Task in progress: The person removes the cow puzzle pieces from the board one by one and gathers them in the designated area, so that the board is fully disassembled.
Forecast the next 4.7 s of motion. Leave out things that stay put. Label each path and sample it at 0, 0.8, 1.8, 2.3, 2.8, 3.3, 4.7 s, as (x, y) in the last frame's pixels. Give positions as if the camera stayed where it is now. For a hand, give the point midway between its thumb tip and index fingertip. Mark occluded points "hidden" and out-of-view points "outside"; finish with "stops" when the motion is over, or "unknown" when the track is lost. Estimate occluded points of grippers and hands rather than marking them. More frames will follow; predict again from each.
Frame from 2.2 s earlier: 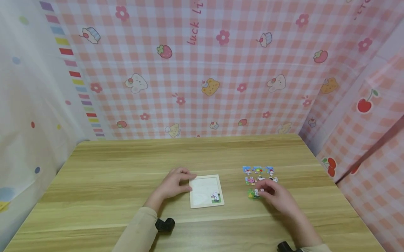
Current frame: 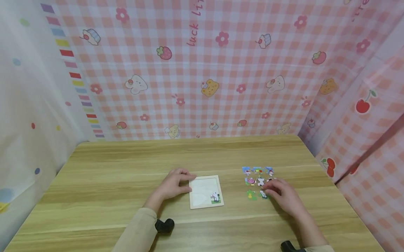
green corner puzzle piece with cow's rear: (215, 198) (215, 198) (215, 198) (215, 198) (216, 199) (216, 198) (250, 193)
right hand: (260, 186) (225, 190) (211, 196) (212, 196) (212, 195) (212, 194) (246, 186)

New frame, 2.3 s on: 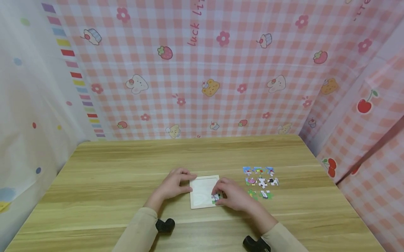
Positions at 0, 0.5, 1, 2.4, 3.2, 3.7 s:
green corner puzzle piece with cow's rear: (216, 198) (216, 199) (216, 198) (251, 193) (279, 193) (280, 193)
right hand: (212, 196) (212, 195) (213, 194) (247, 186) (274, 184) (275, 186)

